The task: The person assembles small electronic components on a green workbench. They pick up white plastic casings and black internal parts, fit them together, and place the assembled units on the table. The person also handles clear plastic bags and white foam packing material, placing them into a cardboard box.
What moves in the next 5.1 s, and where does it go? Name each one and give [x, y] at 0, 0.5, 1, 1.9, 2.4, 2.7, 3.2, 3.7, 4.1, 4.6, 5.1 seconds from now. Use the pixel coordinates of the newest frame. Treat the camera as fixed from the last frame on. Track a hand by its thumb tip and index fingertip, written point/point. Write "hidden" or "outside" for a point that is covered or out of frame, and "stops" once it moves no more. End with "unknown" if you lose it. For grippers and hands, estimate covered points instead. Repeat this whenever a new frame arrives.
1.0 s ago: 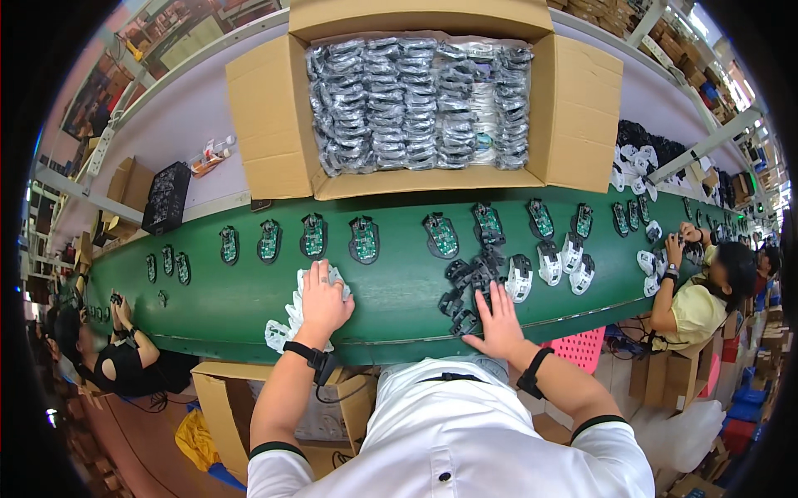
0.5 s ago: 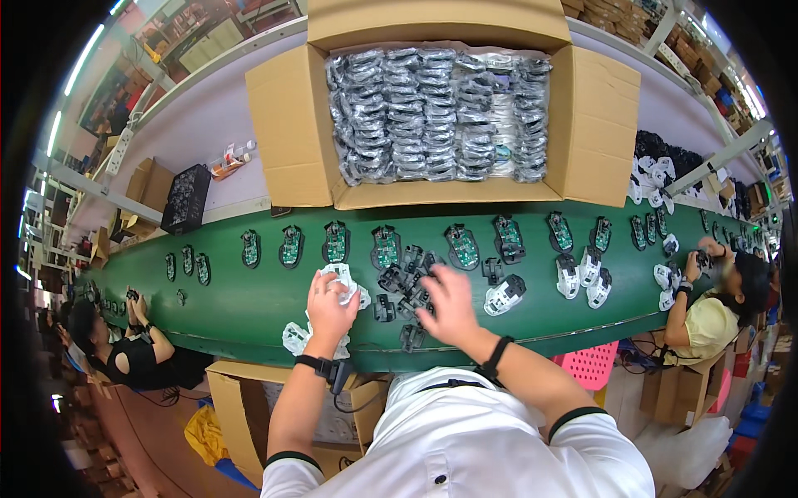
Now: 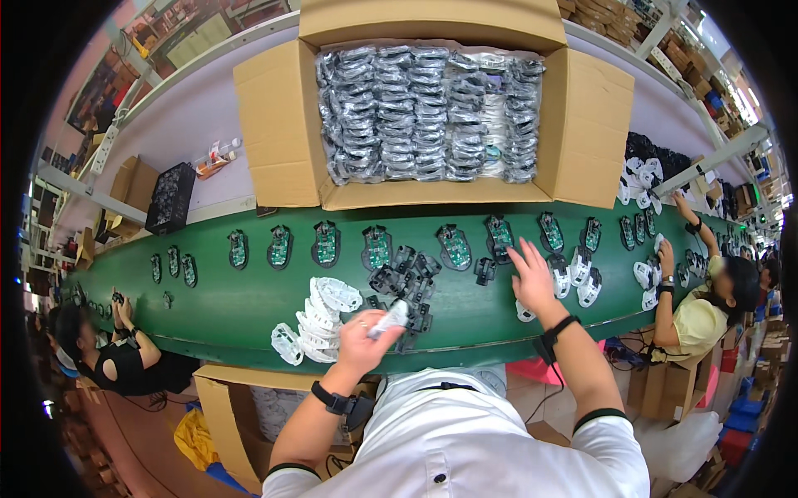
white plastic casing: [390, 319] [380, 332] [406, 314] [411, 330] [422, 324] [493, 308] [493, 308] [517, 301] [562, 302] stops
white plastic casing: [337, 295] [337, 295] [337, 295] [337, 295] [337, 295] [353, 289] [377, 298] [332, 291] [341, 267] stops
white plastic casing: hidden hidden hidden hidden hidden hidden hidden [354, 313] [353, 297] [371, 306] [412, 289]
black plastic insert: hidden [504, 284] [495, 304] [434, 322] [438, 329] [502, 293] [502, 293] [520, 291] [567, 286] stops
black plastic insert: [485, 270] [485, 270] [485, 270] [485, 270] [485, 270] [506, 269] [507, 263] [492, 297] [494, 302] [488, 296] [435, 288]
white casing with black insert: [525, 305] [582, 298] stops
left hand: [398, 327]/[389, 322] [387, 344]/[382, 321] [395, 314]/[398, 297] [427, 338]/[418, 320] [436, 319]/[424, 321] [376, 309]/[372, 279] [385, 304]/[375, 294] [355, 338]/[363, 322] [354, 313]/[342, 281] [374, 308]/[366, 292] [429, 315]/[392, 269]
right hand: [516, 276]/[511, 254] [497, 287]/[503, 275] [493, 323]/[493, 294] [422, 350]/[425, 315] [448, 332]/[442, 331] [510, 279]/[516, 263] [500, 275]/[510, 262] [495, 304]/[495, 276] [498, 324]/[506, 286] [484, 313]/[488, 282] [436, 304]/[437, 280]

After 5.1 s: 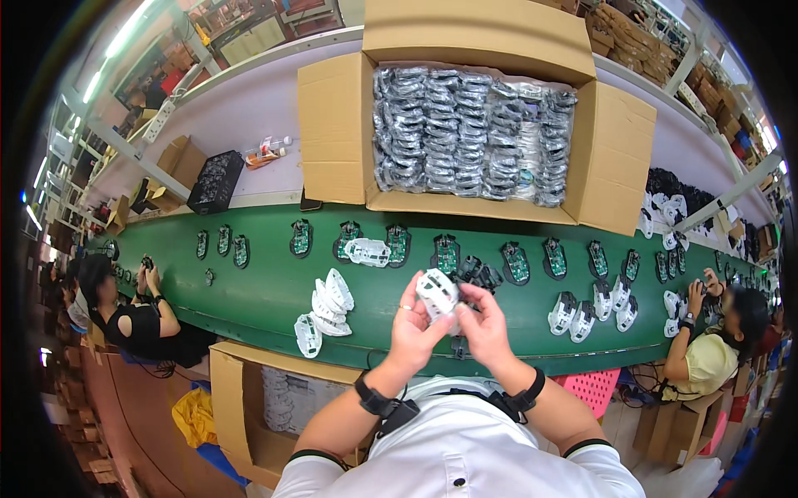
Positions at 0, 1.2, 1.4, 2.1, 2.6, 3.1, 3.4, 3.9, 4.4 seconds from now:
white plastic casing: [368, 251] [368, 251] [368, 251] [368, 251] [395, 249] [425, 293] [450, 289] [559, 309] [683, 305]
white plastic casing: [436, 294] [445, 338] [447, 335] [493, 328] [563, 303] stops
black plastic insert: [458, 294] [458, 337] [462, 333] [496, 312] [551, 293] stops
black plastic insert: hidden hidden hidden hidden [503, 294] [525, 311] [516, 319] [541, 314] [542, 334]
left hand: [449, 318]/[420, 272] [467, 352]/[446, 298] [469, 347]/[450, 304] [441, 297]/[432, 278] [393, 272]/[381, 247] [418, 310]/[408, 284] [428, 309]/[419, 288] [484, 343]/[480, 318] [538, 349]/[535, 327]
right hand: [457, 309]/[461, 288] [452, 358]/[448, 321] [453, 357]/[452, 321] [511, 310]/[510, 307] [498, 303]/[512, 295] [525, 324]/[525, 313] [527, 336]/[518, 310] [526, 327]/[534, 306] [539, 353]/[546, 315]

